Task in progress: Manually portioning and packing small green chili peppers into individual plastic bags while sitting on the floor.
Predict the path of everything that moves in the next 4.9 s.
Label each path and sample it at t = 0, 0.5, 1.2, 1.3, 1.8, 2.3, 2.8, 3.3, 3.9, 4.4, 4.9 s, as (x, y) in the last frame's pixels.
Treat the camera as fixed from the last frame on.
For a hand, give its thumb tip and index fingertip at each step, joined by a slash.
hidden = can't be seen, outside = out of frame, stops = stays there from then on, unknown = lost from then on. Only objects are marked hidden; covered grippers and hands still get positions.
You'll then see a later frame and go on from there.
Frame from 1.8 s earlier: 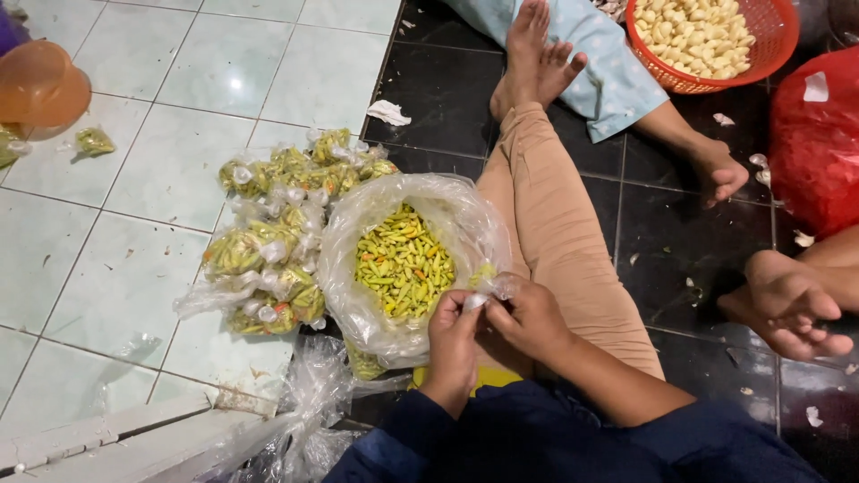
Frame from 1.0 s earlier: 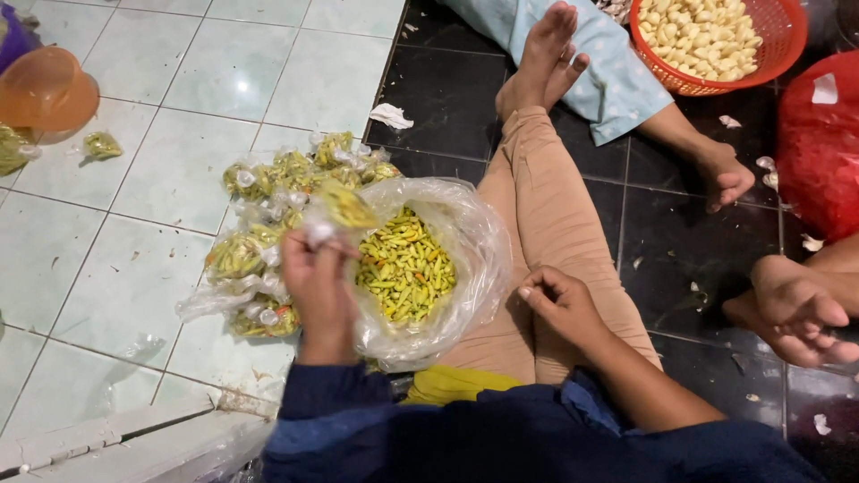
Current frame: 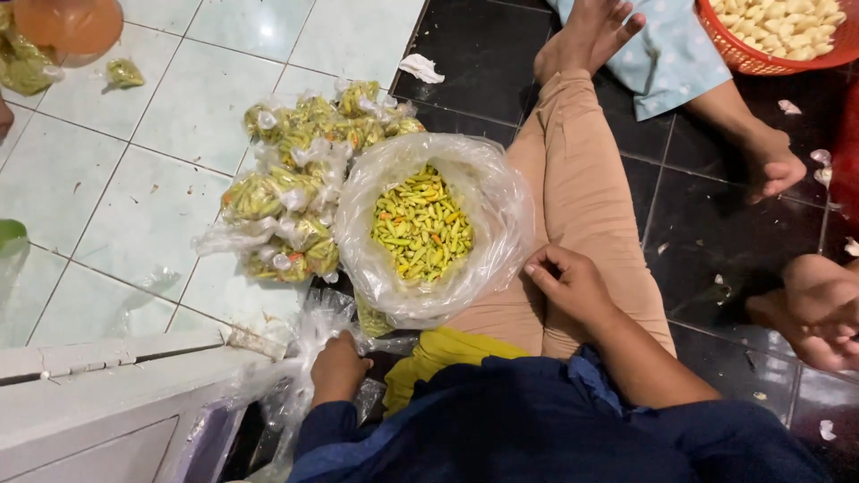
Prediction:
small clear chili portion bag: hidden hidden hidden hidden (556, 226) (569, 217) (540, 274) (552, 255) (550, 223) (475, 243) (467, 256)
bunch of empty clear plastic bags: (306, 356) (328, 352) (415, 345) (452, 353) (390, 373) (365, 375) (367, 360) stops
left hand: (366, 361)/(348, 345) (325, 368)/(315, 357) (396, 345)/(404, 294) (438, 355)/(449, 299) (372, 384)/(389, 332) (343, 360)/(342, 334) (500, 313)/(505, 309) (465, 307)/(473, 296) (455, 275)/(440, 240) (470, 310)/(470, 305) (461, 326)/(459, 316)
right hand: (533, 272)/(531, 271) (535, 276)/(531, 275) (481, 306)/(465, 261) (473, 305)/(465, 283) (671, 145)/(669, 145) (676, 166)/(674, 166) (577, 237)/(584, 238) (646, 211)/(656, 205) (610, 267)/(624, 263) (495, 329)/(506, 320) (507, 301)/(509, 302)

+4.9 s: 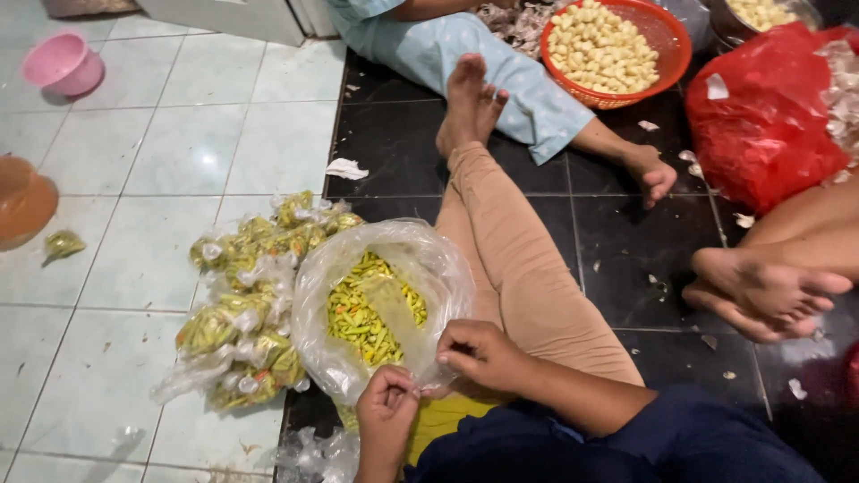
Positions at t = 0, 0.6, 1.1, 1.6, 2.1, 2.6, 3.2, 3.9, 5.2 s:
small clear chili portion bag: (403, 329) (381, 327) (390, 358) (444, 355) (447, 393) (409, 349) (413, 346) (393, 358) (302, 352)
left hand: (418, 397)/(412, 388) (421, 385)/(421, 386) (414, 392)/(417, 393) (453, 411)/(451, 385) (425, 387)/(439, 379) (423, 373)/(422, 368) (410, 369)/(388, 333) (406, 386)/(368, 333) (362, 346)/(305, 329)
right hand: (446, 362)/(447, 362) (438, 380)/(431, 358) (457, 365)/(444, 364) (476, 362)/(469, 365) (454, 354)/(457, 358) (458, 350)/(453, 342) (444, 368)/(443, 360) (433, 349)/(429, 345) (409, 354)/(399, 346)

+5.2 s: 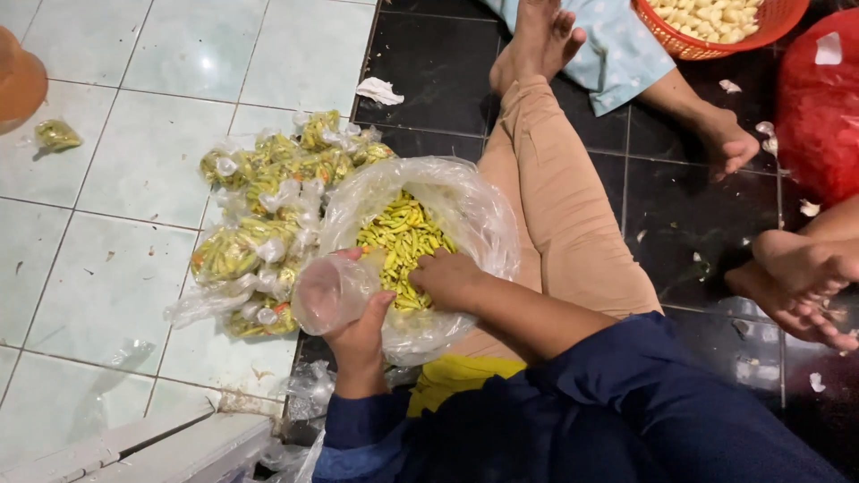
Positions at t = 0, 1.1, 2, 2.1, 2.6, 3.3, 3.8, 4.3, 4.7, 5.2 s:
small clear chili portion bag: (338, 288) (411, 263) (395, 299) (392, 301) (393, 279) (404, 271) (372, 262) (369, 267) (408, 264) (398, 271)
left hand: (403, 291)/(343, 265) (452, 263)/(411, 243) (389, 298)/(379, 290) (379, 296)/(372, 293) (372, 271)/(368, 271) (382, 261)/(380, 258) (346, 263)/(341, 260) (341, 269)/(334, 267) (389, 262)/(384, 261) (379, 260)/(373, 259)
right hand: (433, 301)/(423, 291) (414, 233)/(399, 225) (430, 302)/(423, 274) (433, 301)/(423, 274) (419, 250)/(414, 233) (391, 235)/(379, 227) (429, 251)/(410, 242) (435, 279)/(426, 268) (404, 236)/(400, 214) (398, 245)/(385, 246)

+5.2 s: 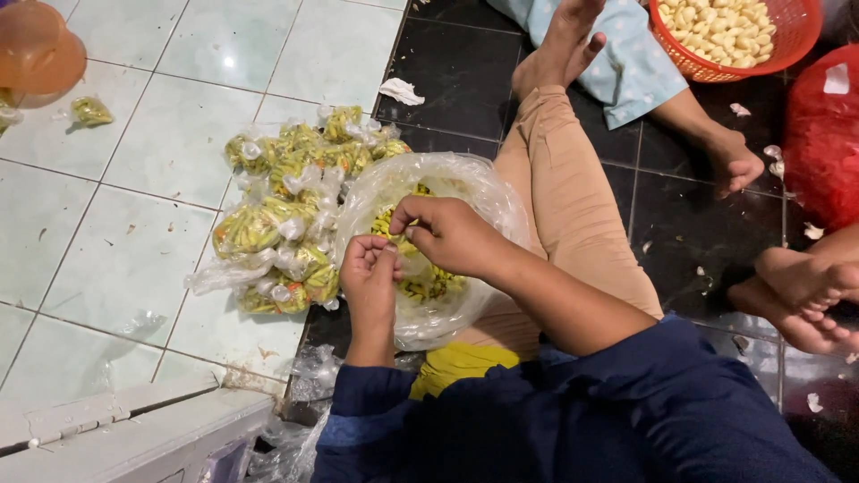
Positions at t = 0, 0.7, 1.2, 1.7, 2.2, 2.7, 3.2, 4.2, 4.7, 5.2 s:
small clear chili portion bag: (409, 258) (435, 270) (535, 322) (514, 310) (545, 336) (556, 358) (533, 264) (482, 314) (475, 331) (467, 307)
left hand: (390, 247)/(384, 245) (406, 255)/(382, 231) (526, 344)/(526, 315) (495, 302)/(504, 308) (519, 340)/(522, 340) (526, 364)/(545, 382) (503, 337)/(514, 334) (438, 284)/(445, 285) (462, 300)/(471, 291) (469, 295)/(471, 284)
right hand: (412, 230)/(399, 231) (443, 239)/(434, 240) (551, 220)/(541, 215) (527, 276)/(495, 229) (542, 238)/(527, 262) (547, 241)/(529, 266) (510, 361)/(485, 338) (489, 332)/(479, 332) (504, 310)/(490, 313) (473, 316)/(479, 302)

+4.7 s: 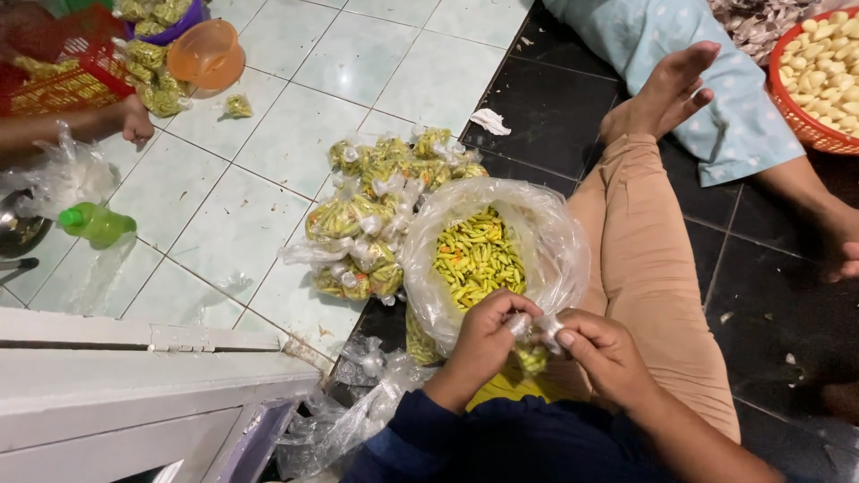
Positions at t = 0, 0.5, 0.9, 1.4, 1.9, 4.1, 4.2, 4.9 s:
small clear chili portion bag: (532, 349) (528, 327) (535, 326) (542, 335) (525, 315) (364, 161) stops
bunch of empty clear plastic bags: (360, 407) (360, 407) (360, 407) (360, 407) (360, 407) (360, 407) (360, 407) (376, 372)
left hand: (523, 321)/(533, 314) (530, 320)/(534, 310) (535, 331)/(535, 314) (536, 332)/(541, 330) (506, 298)/(505, 299) unknown
right hand: (564, 339)/(549, 339) (532, 340)/(539, 327) (550, 330)/(551, 321) (556, 331)/(550, 328) (570, 318)/(569, 315) (581, 307)/(584, 305) (580, 307)/(583, 305) (592, 298)/(587, 298)

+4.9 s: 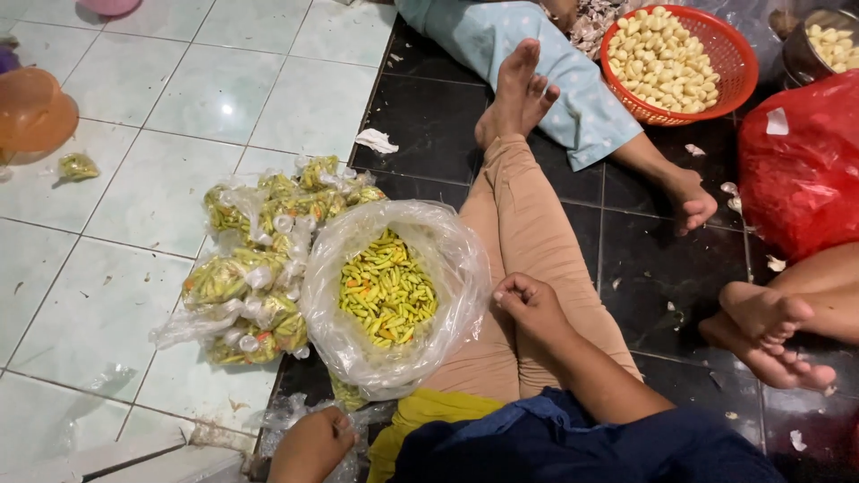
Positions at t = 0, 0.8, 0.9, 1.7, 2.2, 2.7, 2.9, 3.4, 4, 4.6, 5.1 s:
bunch of empty clear plastic bags: (306, 427) (320, 434) (324, 438) (326, 440) (336, 441) (393, 432) (399, 429) (444, 433) (380, 454) outside outside
small empty clear plastic bag: hidden hidden hidden hidden hidden hidden hidden (442, 389) (504, 302) (534, 226) (520, 280)
left hand: (351, 439)/(340, 435) (362, 427)/(331, 404) (353, 410)/(327, 420) (304, 445)/(304, 432) (298, 452)/(307, 421) (381, 417)/(387, 399) (381, 410)/(384, 389) (443, 397)/(429, 345) (385, 445)/(385, 436) (331, 400)/(315, 370) (438, 363)/(456, 347)
right hand: (499, 297)/(495, 299) (497, 304)/(493, 306) (496, 305)/(493, 307) (495, 307)/(492, 308) (495, 308)/(492, 308) (496, 310)/(492, 311) (497, 311)/(493, 310) (450, 378)/(449, 381) (586, 228)/(581, 237) (599, 231)/(590, 223) (545, 296)/(552, 290)

